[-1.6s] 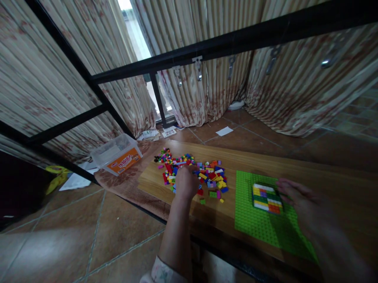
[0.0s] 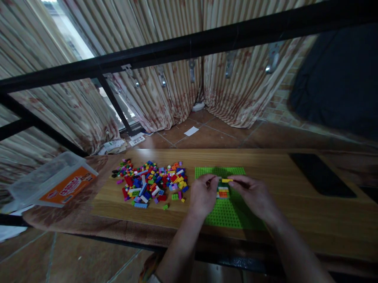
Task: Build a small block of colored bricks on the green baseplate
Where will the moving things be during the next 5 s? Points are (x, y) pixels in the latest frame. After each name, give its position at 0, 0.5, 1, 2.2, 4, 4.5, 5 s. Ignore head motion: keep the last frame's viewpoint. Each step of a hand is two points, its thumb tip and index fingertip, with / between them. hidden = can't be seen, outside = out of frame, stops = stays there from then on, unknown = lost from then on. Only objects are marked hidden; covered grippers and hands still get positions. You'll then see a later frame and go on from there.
small lime green brick: (165, 207) (165, 207) (165, 207) (165, 207) (165, 207) (166, 211) (201, 189)
left hand: (216, 179)/(220, 179) (209, 175)/(213, 171) (213, 176)/(217, 174) (217, 177)/(220, 178) (225, 193)/(234, 191) (217, 193)/(227, 189) (177, 174)/(183, 173)

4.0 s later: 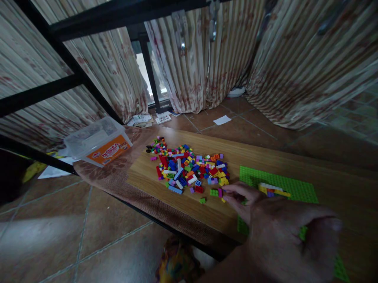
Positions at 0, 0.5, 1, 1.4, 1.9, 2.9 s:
small lime green brick: (203, 200) (202, 203) (249, 192) (288, 182) (284, 186) (280, 187)
left hand: (335, 225)/(347, 225) (323, 221)/(343, 220) (252, 174)/(255, 173) (259, 175)/(261, 177) (262, 177)/(264, 178) (261, 177)/(263, 178)

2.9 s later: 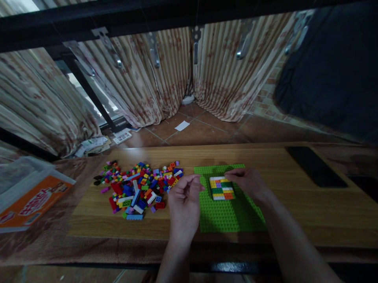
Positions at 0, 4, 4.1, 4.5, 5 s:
long light blue brick: (135, 198) hidden (149, 185) (214, 181) (214, 181)

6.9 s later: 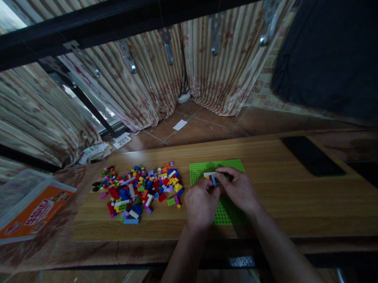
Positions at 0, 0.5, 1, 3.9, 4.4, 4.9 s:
left hand: (216, 188)/(215, 188) (215, 189)/(214, 184) (213, 191)/(215, 187) (169, 186)/(178, 181) unknown
right hand: (218, 173)/(214, 171) (214, 174)/(213, 171) (213, 174)/(213, 171) (149, 199)/(144, 188) unknown

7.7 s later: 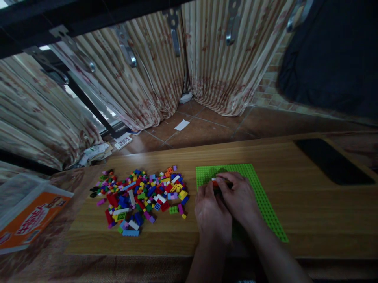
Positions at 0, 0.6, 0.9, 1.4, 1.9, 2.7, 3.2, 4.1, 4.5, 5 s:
small white brick: hidden hidden hidden hidden hidden hidden hidden hidden (198, 189) (202, 200)
small red brick: hidden hidden hidden hidden hidden hidden hidden hidden (201, 192) (207, 198)
left hand: (216, 194)/(214, 182) (217, 192)/(215, 182) (218, 193)/(216, 182) (217, 196)/(214, 182) (219, 201)/(216, 186) (214, 201)/(216, 186) (167, 195)/(168, 185) (163, 198)/(166, 194) (202, 196)/(199, 188) (206, 197)/(208, 198)
right hand: (219, 178)/(215, 178) (218, 181)/(215, 177) (218, 180)/(214, 178) (216, 179)/(213, 179) (235, 177)/(230, 174) unknown

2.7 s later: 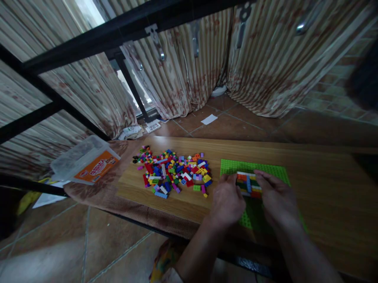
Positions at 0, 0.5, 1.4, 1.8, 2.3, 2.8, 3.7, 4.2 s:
small white brick: hidden hidden hidden (227, 171) (230, 181) (202, 167) (228, 177) (243, 180)
small red brick: hidden hidden hidden (230, 174) (234, 179) (211, 188) hidden hidden
left hand: (237, 188)/(241, 177) (194, 172)/(195, 165) (190, 174)/(193, 172) (231, 176)/(228, 171) (235, 177)/(235, 180) (208, 165)/(205, 165) (231, 181)/(231, 175) (245, 184)/(245, 179)

